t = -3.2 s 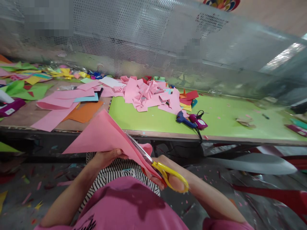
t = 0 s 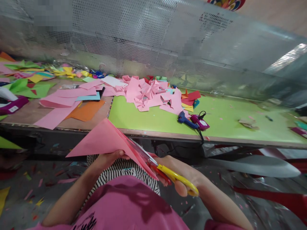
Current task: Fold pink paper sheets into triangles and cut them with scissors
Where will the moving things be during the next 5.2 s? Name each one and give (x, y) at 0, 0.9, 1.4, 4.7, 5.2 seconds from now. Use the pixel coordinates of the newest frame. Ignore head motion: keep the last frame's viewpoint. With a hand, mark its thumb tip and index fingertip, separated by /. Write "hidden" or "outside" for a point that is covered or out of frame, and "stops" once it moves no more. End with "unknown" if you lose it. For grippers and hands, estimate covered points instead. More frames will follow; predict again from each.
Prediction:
pink paper triangle: (106, 141) (102, 139) (108, 144) (161, 84) (134, 79)
scissors with yellow and red handles: (158, 167) (161, 166) (158, 166) (157, 124) (163, 117)
pink paper offcut strip: (151, 157) hidden hidden (162, 104) (162, 104)
left hand: (124, 151)/(125, 155) (121, 149)/(123, 152) (127, 153)/(127, 159) (162, 88)/(163, 90) (136, 83)/(141, 85)
right hand: (185, 198)/(162, 178) (192, 190)/(158, 176) (183, 193)/(160, 176) (162, 128)/(161, 121) unknown

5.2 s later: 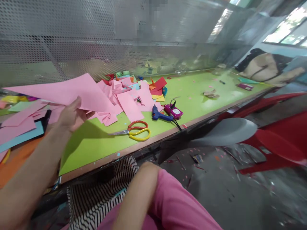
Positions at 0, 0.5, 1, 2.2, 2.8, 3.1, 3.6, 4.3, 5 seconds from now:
pink paper triangle: (72, 91) (74, 98) (83, 120) (97, 136) (92, 133) stops
left hand: (81, 95)/(88, 96) (85, 102)/(87, 103) (49, 112)/(48, 111) (87, 148)/(88, 141) (94, 145)/(89, 149) (89, 144)/(91, 147) (93, 142)/(92, 146) unknown

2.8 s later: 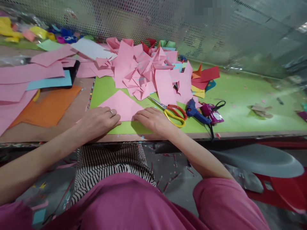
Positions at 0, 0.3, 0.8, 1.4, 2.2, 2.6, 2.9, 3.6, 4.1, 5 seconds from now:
right hand: (136, 121)/(133, 120) (135, 116)/(136, 118) (128, 118)/(129, 117) (129, 114)/(131, 116) (133, 114)/(137, 116) (134, 113)/(137, 115) (134, 114)/(137, 115) (135, 114)/(139, 116) (139, 113)/(143, 116) (137, 125)/(133, 116)

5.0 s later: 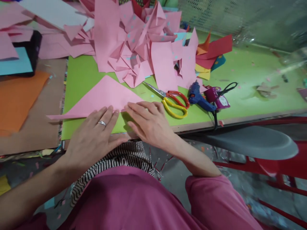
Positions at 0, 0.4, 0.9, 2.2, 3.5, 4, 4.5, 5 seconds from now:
pink paper triangle: (107, 97) (108, 96) (115, 95) (119, 96) (118, 96) (120, 97) (118, 96) (117, 97)
left hand: (127, 137)/(122, 108) (118, 140)/(105, 107) (86, 114)/(80, 94) (132, 141)/(124, 108) (109, 109)/(109, 112) (113, 109)/(110, 111) (92, 102)/(84, 107) (77, 101)/(67, 108)
right hand: (131, 121)/(124, 109) (125, 121)/(120, 108) (129, 121)/(126, 108) (155, 123)/(159, 110) (131, 109)/(132, 109) (131, 107)/(134, 108) (135, 106)/(138, 107) (134, 107)/(138, 107)

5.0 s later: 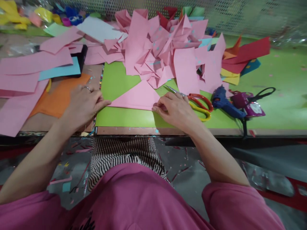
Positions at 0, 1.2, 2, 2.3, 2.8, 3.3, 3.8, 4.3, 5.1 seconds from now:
pink paper triangle: (140, 97) (143, 99) (135, 99) (135, 98) (135, 98) (137, 97) (137, 99) (134, 98) (136, 125)
left hand: (109, 98)/(99, 103) (143, 122)/(146, 109) (141, 129)/(145, 110) (142, 128)/(142, 111) (117, 126)/(111, 102) (144, 127)/(139, 107) (149, 132)/(140, 108) (108, 125)/(99, 105) (123, 142)/(127, 126)
right hand: (154, 107)/(157, 107) (165, 108)/(165, 112) (177, 112)/(168, 107) (141, 125)/(143, 110) (142, 122)/(142, 108) (144, 120)/(143, 108) (155, 122)/(156, 108) (146, 120)/(144, 110) (144, 159)/(135, 137)

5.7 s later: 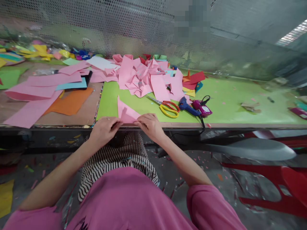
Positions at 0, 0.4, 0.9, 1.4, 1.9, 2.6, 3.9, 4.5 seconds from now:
pink paper triangle: (126, 114) (125, 111) (124, 111) (128, 114) (127, 113) (127, 122) (126, 129) (128, 133)
left hand: (121, 122)/(120, 123) (121, 113)/(117, 120) (119, 111)/(118, 106) (118, 115)/(119, 107) (118, 116)/(117, 102) (121, 120)/(120, 124) (119, 123)/(120, 129) (118, 126)/(119, 133)
right hand: (134, 121)/(135, 123) (131, 112)/(136, 119) (127, 112)/(133, 112) (123, 105)/(126, 97) (122, 101)/(124, 96) (112, 113)/(126, 114) (114, 109)/(134, 120) (116, 110)/(136, 122)

